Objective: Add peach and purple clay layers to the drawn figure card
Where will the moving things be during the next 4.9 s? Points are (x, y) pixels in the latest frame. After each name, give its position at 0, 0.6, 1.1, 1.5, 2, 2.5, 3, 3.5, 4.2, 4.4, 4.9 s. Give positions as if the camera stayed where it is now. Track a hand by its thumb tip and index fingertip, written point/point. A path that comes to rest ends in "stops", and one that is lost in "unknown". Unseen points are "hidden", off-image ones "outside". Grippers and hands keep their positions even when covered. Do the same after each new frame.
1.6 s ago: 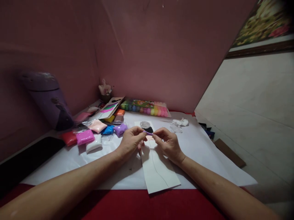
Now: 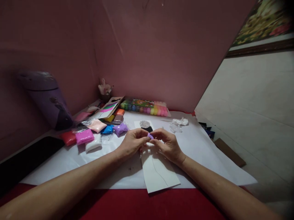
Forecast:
left hand: (153, 137)/(151, 137) (153, 137)/(149, 140) (150, 131)/(147, 131) (153, 137)/(151, 138) (154, 137)/(150, 139) (150, 133)/(149, 133) (152, 138)/(150, 139) (153, 139)/(151, 140) (152, 141)/(151, 141) (151, 140)/(151, 140) (148, 133)/(149, 134)
right hand: (150, 139)/(150, 136) (151, 139)/(150, 138) (155, 133)/(156, 132) (151, 138)/(151, 134) (150, 139)/(150, 139) (153, 134)/(155, 133) (150, 138)/(150, 138) (153, 135)/(153, 135) (150, 140)/(150, 139) (150, 138)/(151, 140) (152, 136)/(149, 136)

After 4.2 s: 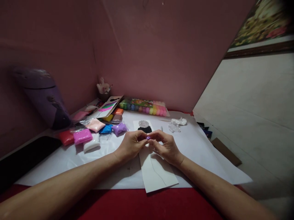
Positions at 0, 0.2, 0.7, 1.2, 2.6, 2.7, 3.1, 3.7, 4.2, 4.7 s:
small piece of purple clay: (148, 138) (148, 137) (148, 135) (147, 134) (146, 134) (145, 134) (150, 136) (148, 135) (147, 134) (143, 133)
left hand: (151, 140)/(150, 140) (150, 140)/(150, 140) (147, 133)/(148, 133) (148, 133)/(146, 134) (152, 134)/(149, 136) (151, 134)/(148, 137) (155, 140)/(154, 137) (153, 135)/(151, 137) (152, 133)/(149, 134) (153, 135)/(148, 133)
right hand: (149, 140)/(149, 139) (149, 138)/(150, 140) (151, 136)/(148, 136) (151, 136)/(150, 137) (152, 139)/(149, 137) (149, 140)/(149, 138) (151, 136)/(153, 140) (153, 135)/(151, 138) (154, 135)/(150, 136) (152, 137)/(148, 138)

